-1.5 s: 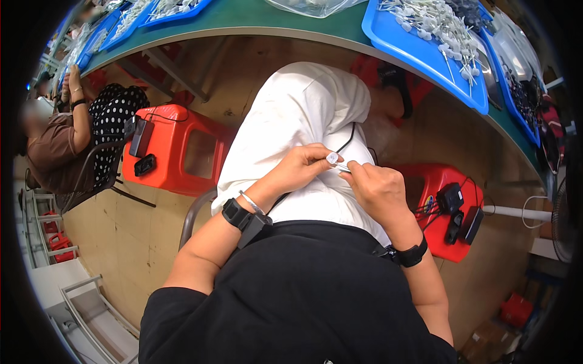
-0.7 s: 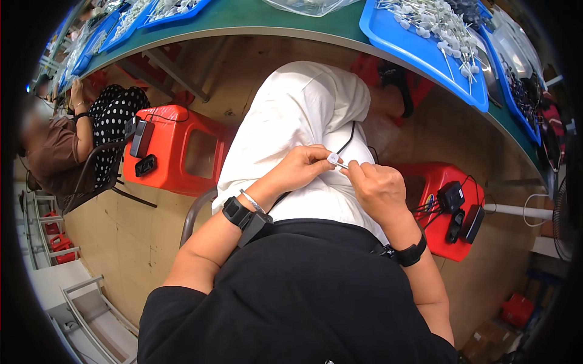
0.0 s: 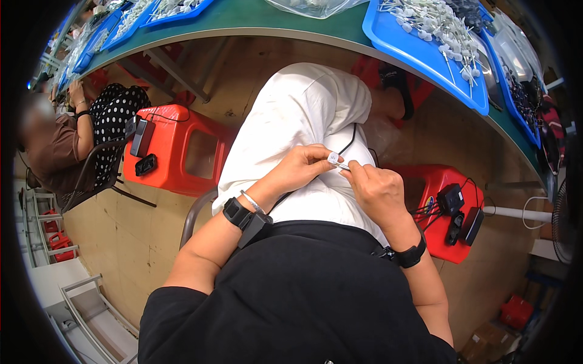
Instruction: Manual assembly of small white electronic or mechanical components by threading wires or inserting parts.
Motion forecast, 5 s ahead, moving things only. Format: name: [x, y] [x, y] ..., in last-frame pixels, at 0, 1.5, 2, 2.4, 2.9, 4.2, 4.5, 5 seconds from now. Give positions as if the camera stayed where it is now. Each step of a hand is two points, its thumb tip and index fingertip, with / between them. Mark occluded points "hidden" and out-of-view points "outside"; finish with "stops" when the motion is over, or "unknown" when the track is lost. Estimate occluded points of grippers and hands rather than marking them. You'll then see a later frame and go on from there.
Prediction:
small white plastic part with stem: [333, 157] [331, 156] [341, 118] hidden hidden hidden hidden hidden
metal tweezers: [344, 167] [342, 166] [371, 145] [363, 152] [374, 149] [351, 158] [346, 162] [343, 165]
left hand: [334, 164]/[339, 163] [334, 161]/[339, 160] [346, 123]/[354, 120] outside [408, 34]/[406, 33] [334, 160]/[337, 160] [332, 159]/[333, 156] [331, 158]/[330, 156]
right hand: [344, 175]/[355, 169] [343, 174]/[350, 161] [369, 158]/[371, 152] [362, 158]/[368, 152] [370, 157]/[375, 152] [355, 167]/[358, 161] [349, 172]/[353, 165] [347, 175]/[351, 168]

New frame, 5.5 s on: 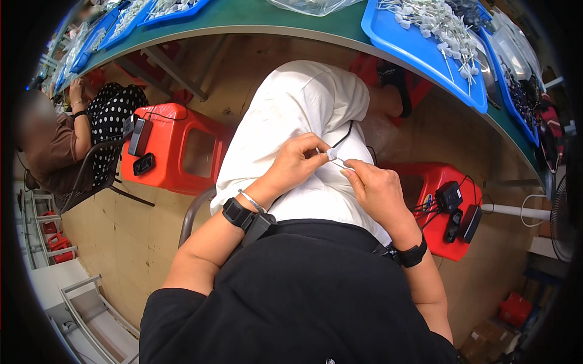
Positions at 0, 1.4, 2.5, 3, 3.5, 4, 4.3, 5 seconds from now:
right hand: [345, 172]/[350, 166] [345, 170]/[334, 182] [345, 170]/[338, 190] stops

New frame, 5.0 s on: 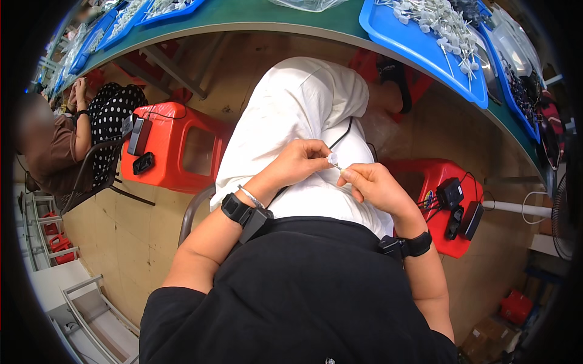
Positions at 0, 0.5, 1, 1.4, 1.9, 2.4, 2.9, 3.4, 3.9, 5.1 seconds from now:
small white plastic part with stem: [332, 158] [330, 153] [330, 150] [329, 151] [326, 145] [326, 145] [327, 147] [330, 149] [331, 152] [330, 142]
metal tweezers: [340, 168] [339, 162] [341, 160] [338, 162] [338, 159] [338, 158] [338, 159] [341, 158] [342, 159] [346, 151]
left hand: [330, 164]/[330, 163] [332, 159]/[330, 160] [332, 155]/[331, 157] [330, 154]/[329, 155] [327, 150]/[328, 148] [328, 150]/[328, 149] [329, 151]/[328, 151] [331, 155]/[330, 156] [333, 158]/[330, 160] [336, 144]/[342, 140]
right hand: [342, 172]/[338, 187] [339, 170]/[351, 173] [339, 169]/[351, 168] [339, 170]/[349, 164] [337, 170]/[347, 164] [338, 168]/[346, 160] [337, 170]/[344, 160] [342, 168]/[349, 158] [343, 169]/[351, 157] [351, 162]/[351, 161]

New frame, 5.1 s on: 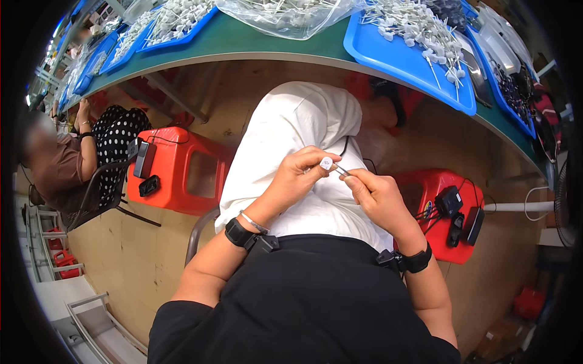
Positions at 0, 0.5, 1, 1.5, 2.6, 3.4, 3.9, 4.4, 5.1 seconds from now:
metal tweezers: [342, 170] [337, 177] [338, 180] [339, 181] [339, 178] [342, 178] [344, 176] [352, 166] [363, 154]
left hand: [332, 164]/[338, 160] [330, 167]/[334, 162] [329, 172]/[333, 167] [331, 173]/[335, 170] [334, 174]/[338, 175] [334, 173]/[334, 175] [334, 170]/[338, 170] [333, 163]/[337, 162] outside
right hand: [347, 181]/[347, 180] [344, 185]/[347, 187] [344, 186]/[346, 190] [344, 186]/[343, 198] [342, 186]/[353, 188] [341, 185]/[356, 185] [343, 184]/[353, 178] [351, 175]/[357, 165] [361, 167]/[367, 161]

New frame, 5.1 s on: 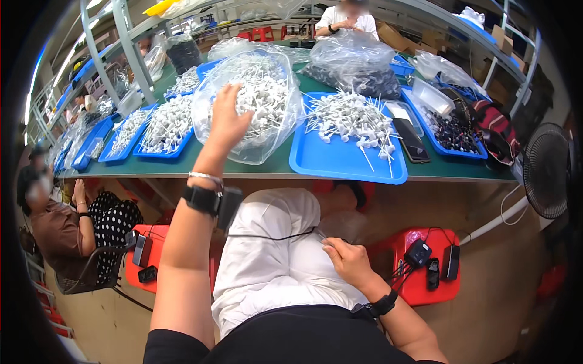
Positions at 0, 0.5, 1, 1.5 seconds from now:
metal tweezers: [323, 238] [321, 245] [425, 191] [425, 107]
small white plastic part with stem: hidden [327, 139] [280, 209] hidden
left hand: [251, 109]/[240, 88] [324, 145]/[330, 138] [315, 232]/[318, 217] unknown
right hand: [324, 249]/[328, 243] [323, 251]/[327, 246] [413, 199]/[410, 192] [423, 113]/[427, 113]

